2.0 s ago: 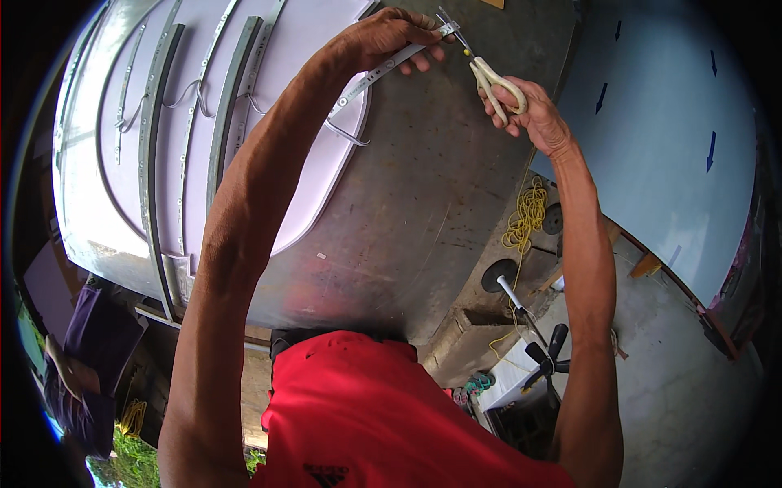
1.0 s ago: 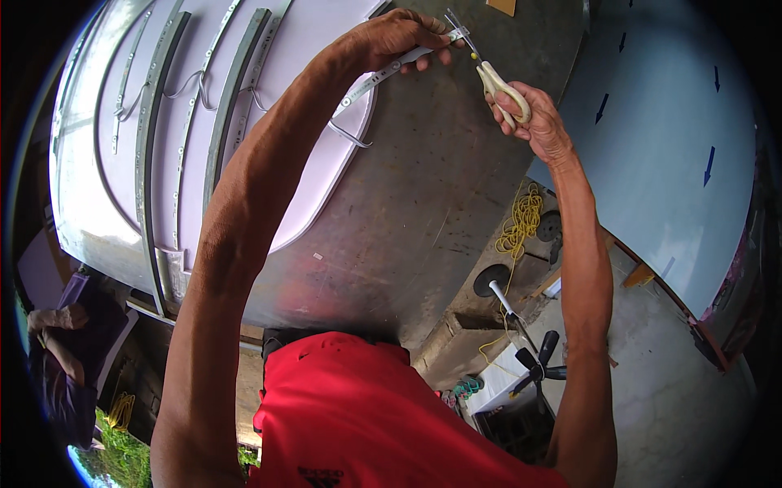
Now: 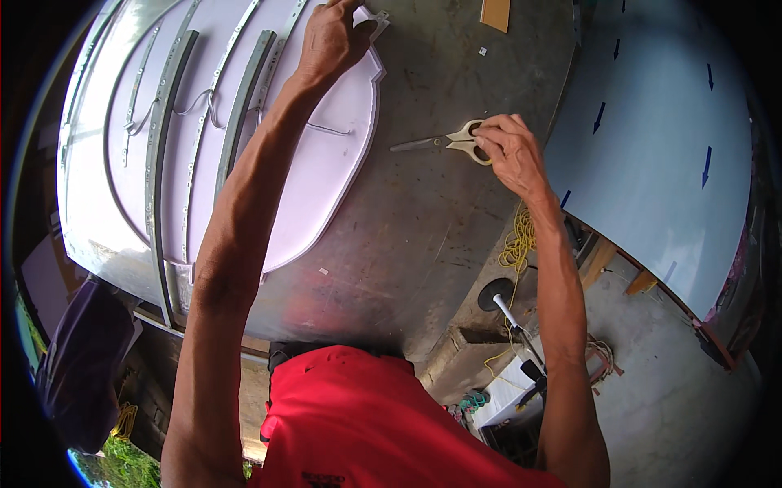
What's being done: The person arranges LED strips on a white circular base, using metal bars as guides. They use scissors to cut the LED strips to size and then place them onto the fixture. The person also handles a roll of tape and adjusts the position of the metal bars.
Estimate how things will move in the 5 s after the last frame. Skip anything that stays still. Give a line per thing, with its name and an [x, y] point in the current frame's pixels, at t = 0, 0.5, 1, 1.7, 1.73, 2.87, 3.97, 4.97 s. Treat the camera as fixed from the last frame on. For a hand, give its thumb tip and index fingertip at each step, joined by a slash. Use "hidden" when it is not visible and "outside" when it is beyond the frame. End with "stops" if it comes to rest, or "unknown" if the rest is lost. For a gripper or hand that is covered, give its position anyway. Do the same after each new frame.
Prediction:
white LED strip with wire end: [276, 59] [285, 193] [285, 193] [285, 193] [285, 193] [285, 193] [285, 193] [275, 191]
left hand: [372, 21]/outside [309, 249]/[311, 238] [322, 266]/[322, 260] [399, 344]/[406, 343] [401, 348]/[410, 348] [432, 261]/[436, 238] [357, 238]/[328, 217] [319, 250]/[288, 222]
right hand: [486, 132]/[482, 120] [492, 51]/[498, 47] [447, 123]/[442, 113] [422, 315]/[409, 312] [423, 315]/[412, 313] [420, 229]/[416, 222] [477, 276]/[484, 260] [320, 143]/[320, 109]

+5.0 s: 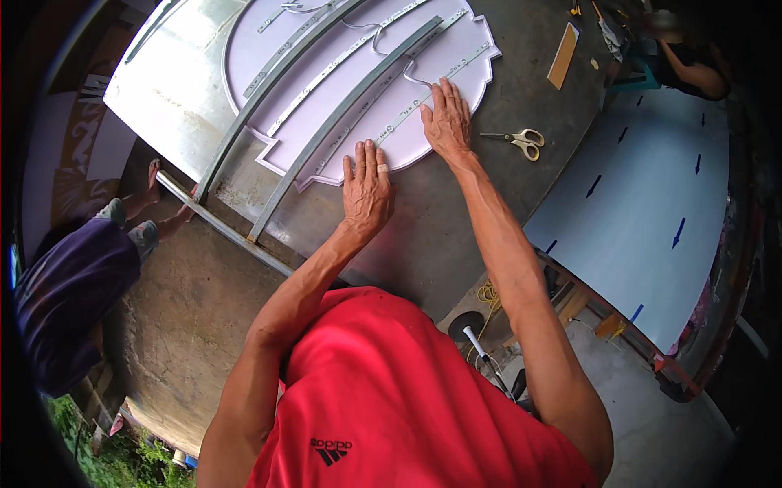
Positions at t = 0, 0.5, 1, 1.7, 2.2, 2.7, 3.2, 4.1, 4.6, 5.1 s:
white LED strip with wire end: [409, 110] [402, 116] [427, 93] [410, 108] [410, 104] [409, 103] [407, 104] [422, 95] stops
left hand: [390, 185]/[380, 149] [395, 202]/[385, 164] [395, 197]/[382, 158] [373, 189]/[369, 157] [368, 183]/[368, 153] [367, 187]/[368, 158] [346, 173]/[342, 153] [348, 184]/[351, 156] [365, 255]/[368, 239] [368, 227]/[373, 212]
right hand: [424, 106]/[436, 84] [440, 104]/[438, 83] [440, 103]/[435, 85] [446, 104]/[437, 82] [453, 98]/[434, 76] [446, 96]/[433, 74] [449, 94]/[432, 74] [412, 180]/[415, 167] [405, 244]/[411, 222] [427, 274]/[437, 264]

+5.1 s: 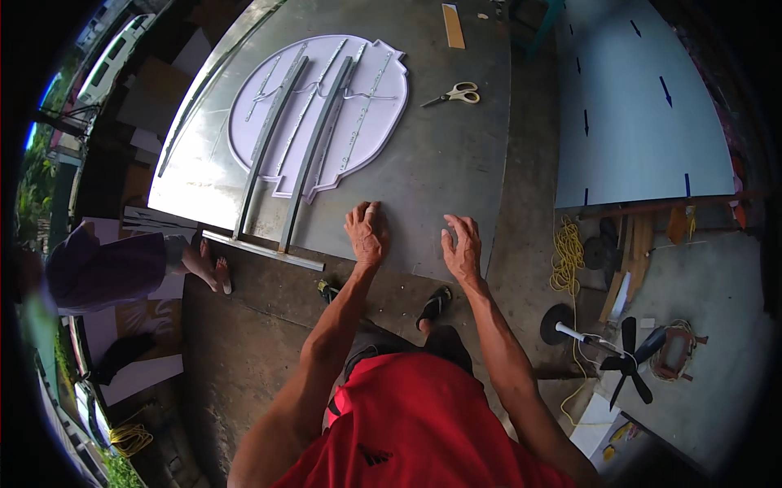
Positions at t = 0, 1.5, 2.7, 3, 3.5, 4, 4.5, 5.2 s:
small white glue bottle: outside outside outside outside [443, 124] [434, 139] stops
left hand: [380, 218]/[377, 202] [417, 211]/[400, 200] [460, 212]/[432, 213] [457, 201]/[431, 207] [451, 179]/[429, 184] [476, 297]/[468, 300] [481, 371]/[481, 368] [347, 410]/[349, 407]
right hand: [448, 232]/[450, 218] [557, 131]/[555, 129] outside [396, 2]/[395, 2] [432, 132]/[427, 124] [427, 148]/[426, 132] [441, 144]/[442, 124] [439, 235]/[440, 229]

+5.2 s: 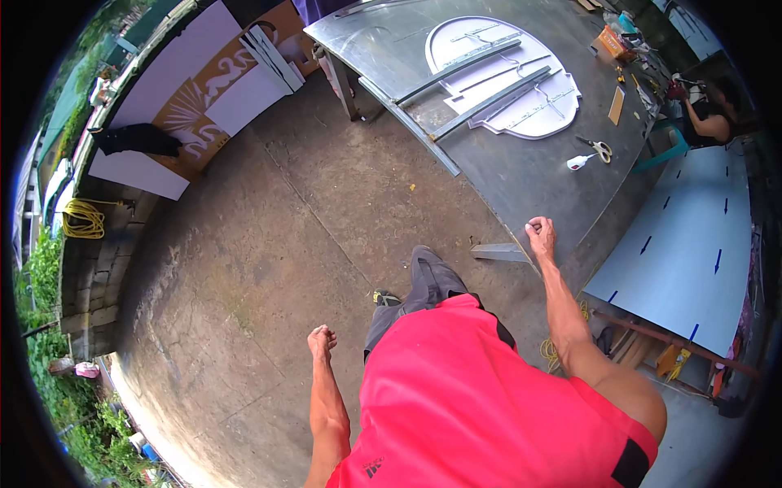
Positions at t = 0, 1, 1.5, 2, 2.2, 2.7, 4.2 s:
left hand: [327, 326]/[329, 325] [336, 108]/[340, 110] [361, 58]/[368, 56] [361, 60]/[373, 46] [374, 52]/[383, 44] [452, 46]/[469, 40] [443, 48]/[467, 36]
right hand: [528, 227]/[531, 222] [510, 199]/[513, 198] [415, 69]/[427, 64] [439, 53]/[458, 52] [432, 53]/[447, 48] [428, 59]/[438, 50] [426, 59]/[438, 44]

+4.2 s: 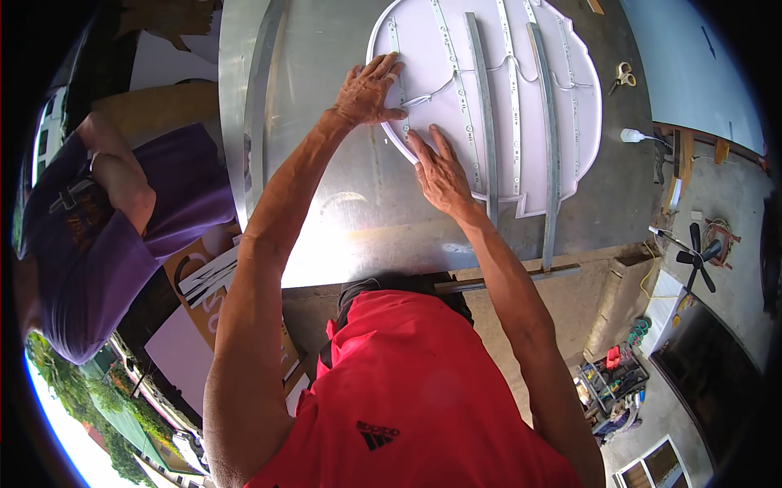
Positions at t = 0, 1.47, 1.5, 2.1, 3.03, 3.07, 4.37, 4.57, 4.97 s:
right hand: [420, 164]/[412, 134] [432, 157]/[428, 132] [434, 158]/[427, 133] [462, 170]/[464, 146] [467, 148]/[456, 123] [468, 148]/[456, 123] [506, 132]/[519, 131] [545, 191]/[564, 185] [542, 197]/[555, 201]

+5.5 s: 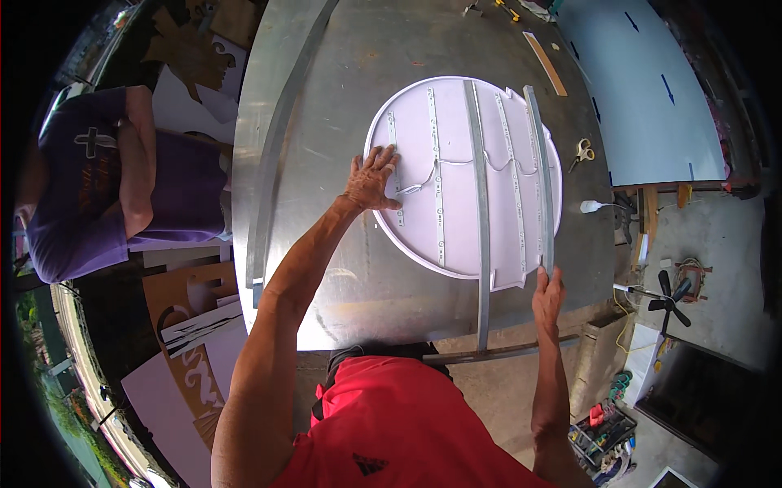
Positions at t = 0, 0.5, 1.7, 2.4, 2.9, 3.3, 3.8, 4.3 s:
welded metal bar frame: [513, 226] [443, 115] [334, 57] [343, 84] stops
right hand: [542, 269]/[551, 266] [474, 109]/[481, 117] [371, 37]/[378, 42] [429, 193]/[437, 170] [428, 189]/[431, 169] [436, 187]/[428, 169] stops

